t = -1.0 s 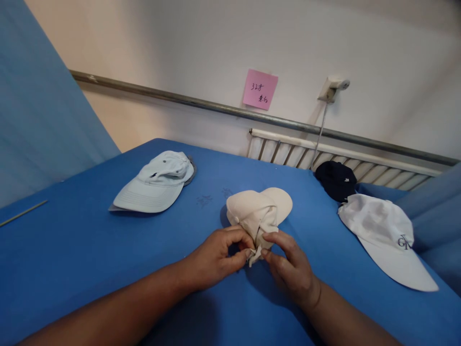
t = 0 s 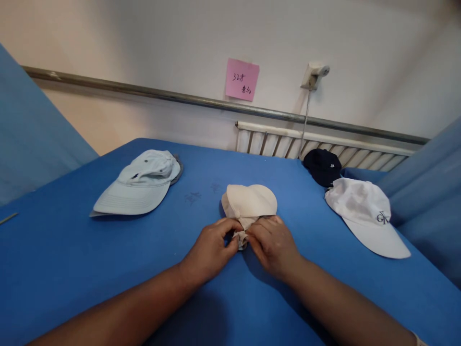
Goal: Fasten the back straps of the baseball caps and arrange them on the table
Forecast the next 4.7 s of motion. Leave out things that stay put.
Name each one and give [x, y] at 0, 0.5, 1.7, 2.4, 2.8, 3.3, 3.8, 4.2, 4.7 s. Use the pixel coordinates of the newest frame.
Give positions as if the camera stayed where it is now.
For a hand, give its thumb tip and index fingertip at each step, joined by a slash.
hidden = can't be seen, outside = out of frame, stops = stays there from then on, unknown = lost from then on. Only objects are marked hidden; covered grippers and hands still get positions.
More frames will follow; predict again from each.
left hand: [238, 237]/[244, 233] [249, 243]/[248, 235] [247, 244]/[244, 234] [241, 235]/[234, 226] [242, 241]/[242, 228] [241, 240]/[249, 234] [243, 240]/[249, 235] [244, 238]/[245, 236] [241, 237]/[243, 234]
right hand: [250, 236]/[248, 239] [249, 233]/[252, 238] [248, 231]/[249, 237] [247, 240]/[242, 240] [248, 236]/[248, 240] [248, 235]/[255, 240] [249, 233]/[252, 238] [245, 238]/[251, 241] [255, 232]/[258, 236]

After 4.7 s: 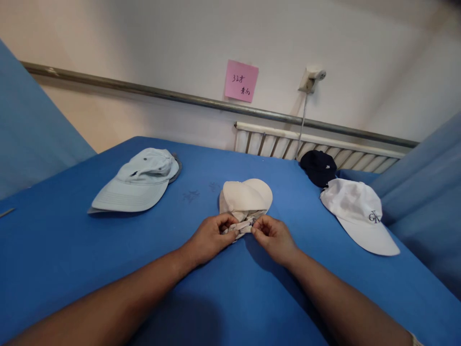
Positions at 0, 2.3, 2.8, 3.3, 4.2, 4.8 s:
beige baseball cap: [244, 200] [246, 197] [248, 196] [250, 194] [252, 189] [255, 188]
right hand: [252, 229]/[256, 233] [259, 221]/[259, 219] [263, 222]/[259, 219] [264, 209]/[268, 225] [259, 212]/[263, 213] [262, 206]/[257, 208]

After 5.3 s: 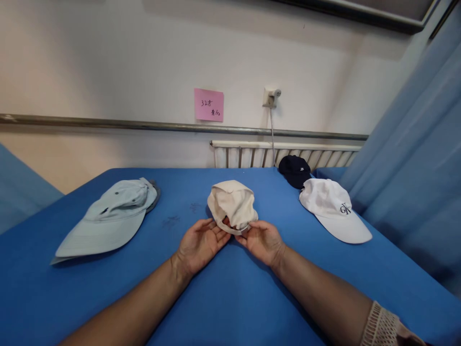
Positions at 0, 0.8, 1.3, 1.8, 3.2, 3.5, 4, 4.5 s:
beige baseball cap: [232, 204] [230, 212] [234, 217] [229, 219] [230, 221] [228, 221] [231, 227] [232, 225]
left hand: [216, 222]/[223, 217] [205, 219]/[212, 211] [206, 223]/[209, 219] [209, 218]/[207, 213] [205, 216]/[204, 219] [202, 214]/[201, 217] [210, 224]/[204, 228] [222, 240]/[214, 250]
right hand: [249, 226]/[245, 218] [257, 218]/[253, 219] [264, 213]/[265, 212] [254, 217]/[257, 215] [257, 220]/[258, 226] [256, 221]/[257, 226] [251, 222]/[249, 215] [253, 219]/[252, 212]

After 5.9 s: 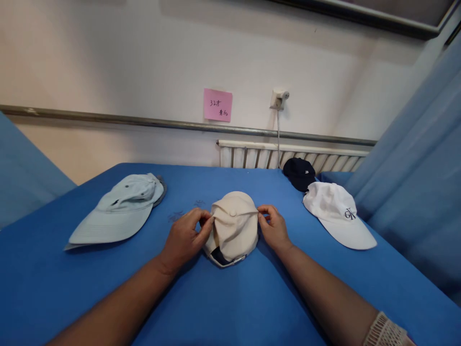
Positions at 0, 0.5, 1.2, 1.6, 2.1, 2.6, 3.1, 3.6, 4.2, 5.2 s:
beige baseball cap: [233, 227] [226, 229] [219, 220] [219, 221] [215, 225] [210, 263] [204, 249] [224, 222] [223, 234] [222, 248]
left hand: [211, 221]/[210, 223] [202, 214]/[202, 216] [203, 224]/[198, 219] [203, 227]/[198, 227] [198, 218]/[197, 221] [194, 239]/[198, 240] [180, 221]/[181, 223] [188, 207]/[187, 209] [193, 206]/[194, 209] [186, 213]/[183, 217]
right hand: [261, 215]/[257, 210] [259, 216]/[255, 213] [251, 226]/[246, 225] [252, 226]/[247, 225] [253, 222]/[250, 221] [265, 210]/[263, 209] [241, 230]/[239, 228] [264, 221]/[263, 210] [255, 224]/[257, 222] [252, 232]/[248, 229]

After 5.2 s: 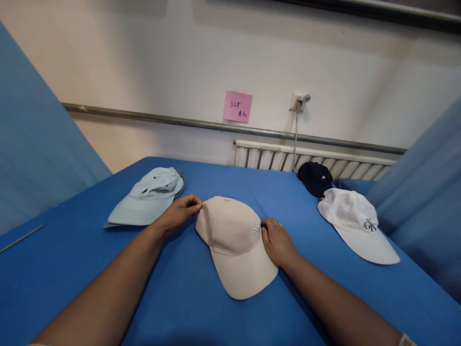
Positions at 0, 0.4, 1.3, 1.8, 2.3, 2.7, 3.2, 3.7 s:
beige baseball cap: [235, 240] [235, 240] [235, 241] [235, 236] [236, 235] [236, 235] [237, 231] [282, 183]
left hand: [205, 204]/[201, 208] [201, 218]/[195, 221] [197, 220]/[196, 221] [201, 211]/[198, 213] [208, 211]/[208, 206] [217, 216]/[224, 210] [205, 199]/[208, 188] [220, 206]/[221, 203]
right hand: [264, 229]/[260, 226] [265, 230]/[260, 227] [265, 230]/[261, 229] [268, 232]/[266, 231] [270, 255]/[276, 267] [272, 255]/[272, 254] [270, 249]/[273, 254] [298, 210]/[304, 214]

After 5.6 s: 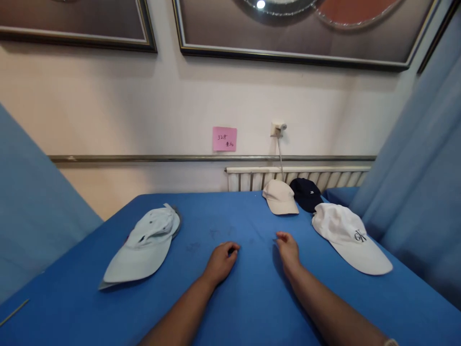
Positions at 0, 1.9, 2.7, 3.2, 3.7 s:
light blue baseball cap: [146, 242] [146, 242] [142, 249] [154, 240] [210, 235]
left hand: [237, 253]/[241, 249] [138, 293]/[133, 288] [88, 297]/[81, 291] [134, 262]/[132, 256] [172, 215]/[170, 218]

